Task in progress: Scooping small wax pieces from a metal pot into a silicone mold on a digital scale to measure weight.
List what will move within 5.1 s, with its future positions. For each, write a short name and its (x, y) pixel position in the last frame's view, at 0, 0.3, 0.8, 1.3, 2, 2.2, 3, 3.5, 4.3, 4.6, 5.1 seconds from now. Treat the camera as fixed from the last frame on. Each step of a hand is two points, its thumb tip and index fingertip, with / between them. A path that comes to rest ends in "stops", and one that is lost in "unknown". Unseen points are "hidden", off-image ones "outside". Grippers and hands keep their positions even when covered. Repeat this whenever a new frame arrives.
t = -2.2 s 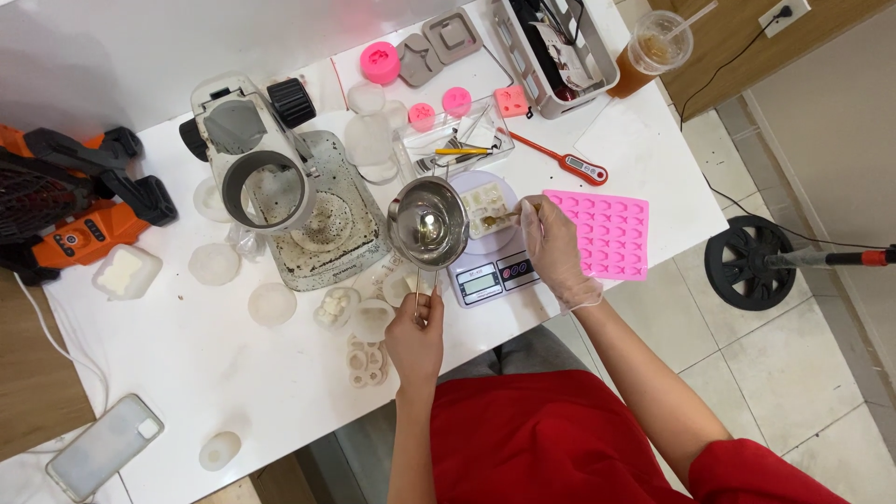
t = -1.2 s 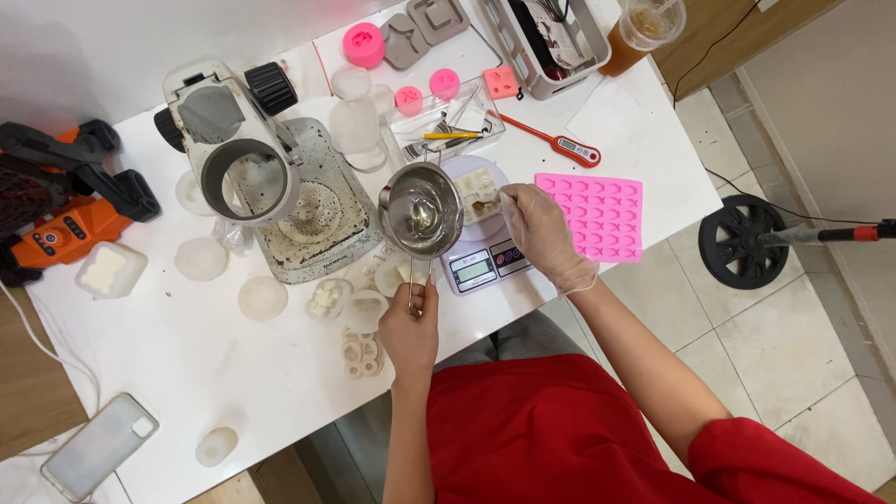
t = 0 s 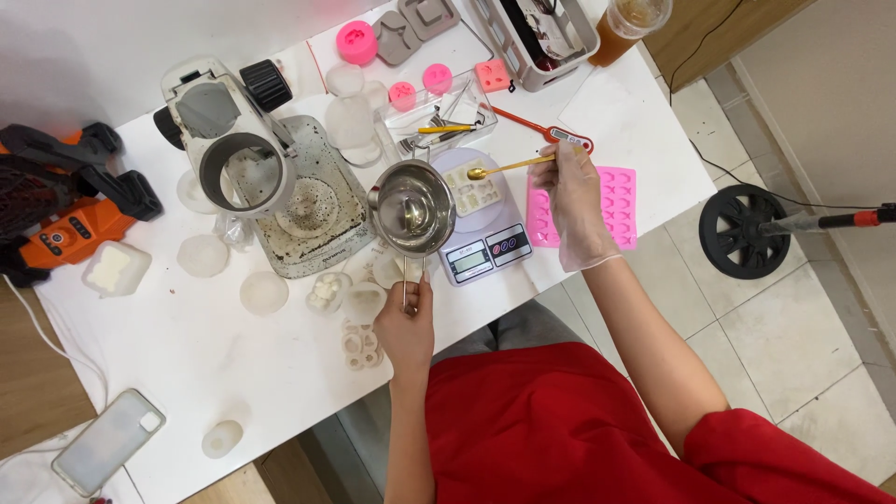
small steel pot with wire handle: (413, 210) (433, 210) (443, 217) (447, 220) (453, 212) (450, 207) (420, 200) (420, 200) (419, 201) (421, 201) (438, 198)
long gold spoon: (521, 164) (503, 183) (501, 207) (501, 210) (510, 200) (509, 196) (521, 179) (521, 178) (512, 176) (508, 177) (516, 178)
left hand: (421, 284)/(425, 298) (440, 285)/(443, 301) (448, 297)/(454, 313) (451, 299)/(453, 317) (455, 288)/(459, 305) (454, 281)/(458, 299) (427, 271)/(430, 290) (428, 272)/(430, 289) (428, 272)/(430, 288) (428, 271)/(431, 289) (444, 270)/(446, 288)
right hand: (560, 145)/(546, 150) (543, 157)/(521, 170) (533, 183)/(514, 196) (530, 187)/(511, 201) (552, 173)/(530, 188) (554, 168)/(534, 180) (557, 156)/(542, 167) (553, 154)/(537, 166) (531, 158)/(518, 169) (518, 165)/(510, 173) (552, 158)/(531, 170)

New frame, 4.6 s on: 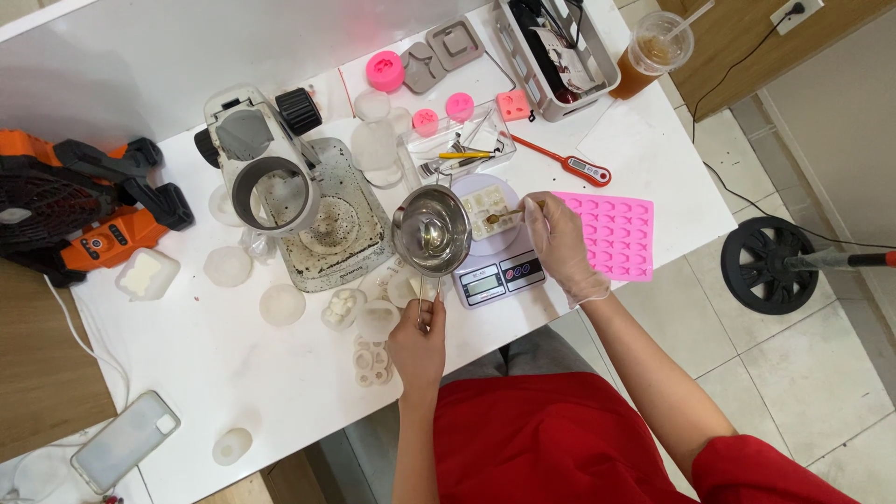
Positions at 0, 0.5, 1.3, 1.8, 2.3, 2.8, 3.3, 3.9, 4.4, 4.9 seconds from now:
small steel pot with wire handle: (431, 232) (448, 230) (464, 227) (464, 220) (462, 221) (460, 224) (462, 226) (465, 230) (473, 236) (464, 230)
left hand: (436, 301)/(438, 318) (452, 300)/(453, 317) (466, 302)/(456, 319) (463, 294)/(460, 313) (463, 294)/(459, 314) (459, 296)/(458, 316) (461, 298)/(461, 318) (466, 301)/(465, 322) (471, 308)/(473, 327) (464, 301)/(469, 318)
right hand: (526, 200)/(519, 207) (559, 195)/(538, 206) (543, 208)/(526, 212) (550, 195)/(531, 207) (555, 194)/(536, 206) (553, 195)/(534, 207) (557, 197)/(537, 210) (560, 201)/(540, 213) (566, 202)/(545, 215) (567, 191)/(549, 203)

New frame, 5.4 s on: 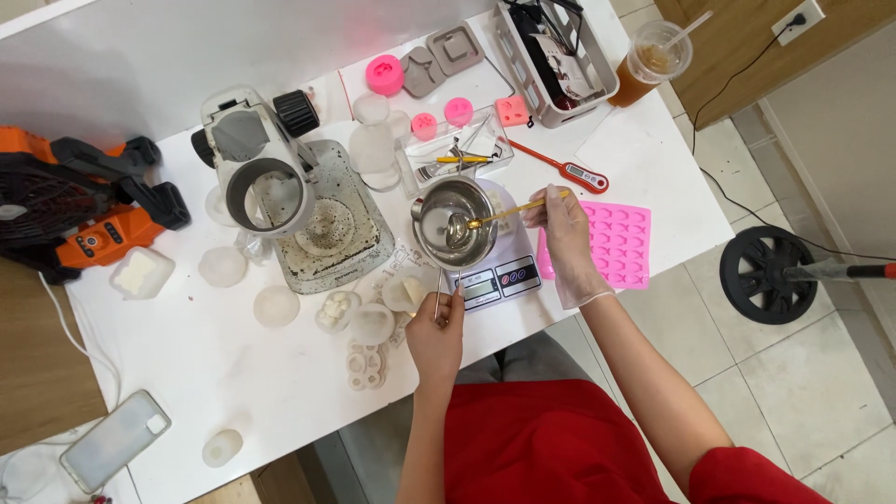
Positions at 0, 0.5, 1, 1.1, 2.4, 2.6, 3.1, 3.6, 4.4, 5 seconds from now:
small steel pot with wire handle: (454, 224) (455, 220) (434, 222) (429, 222) (419, 225) stops
left hand: (457, 297)/(459, 310) (459, 289)/(461, 303) (440, 289)/(444, 304) (436, 289)/(441, 305) (429, 292)/(434, 311) stops
right hand: (554, 184)/(536, 198) (551, 180)/(533, 194) (566, 178)/(548, 189) (570, 178)/(550, 190) (572, 185)/(556, 195) (569, 185)/(553, 195) (565, 182)/(550, 193) (560, 182)/(545, 192) (548, 186)/(535, 196) (539, 192)/(527, 200)

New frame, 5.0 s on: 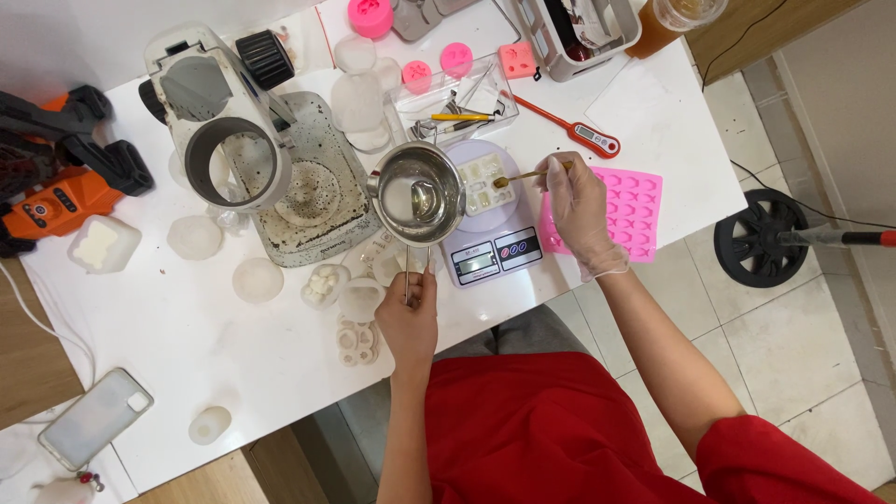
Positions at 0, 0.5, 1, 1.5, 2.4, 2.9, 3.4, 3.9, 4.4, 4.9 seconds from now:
small steel pot with wire handle: (419, 196) (423, 196) (461, 196) (468, 202) (465, 195) (435, 193) (428, 197) stops
long gold spoon: (532, 174) (551, 166) (514, 193) (512, 202) (543, 175) (562, 170) (562, 172) (559, 170) stops
left hand: (427, 272)/(433, 290) (429, 273)/(434, 289) (458, 277)/(457, 296) (464, 282)/(460, 301) (463, 274)/(467, 287) (439, 271)/(442, 288) (433, 273)/(439, 290) stops
right hand: (552, 159)/(538, 167) (600, 145)/(578, 154) (550, 168)/(530, 180) (552, 174)/(531, 188) (587, 154)/(564, 165) (607, 150)/(586, 160) (604, 153)/(584, 162) (601, 151)/(580, 161) (594, 149)/(573, 158) (583, 153)/(565, 161)

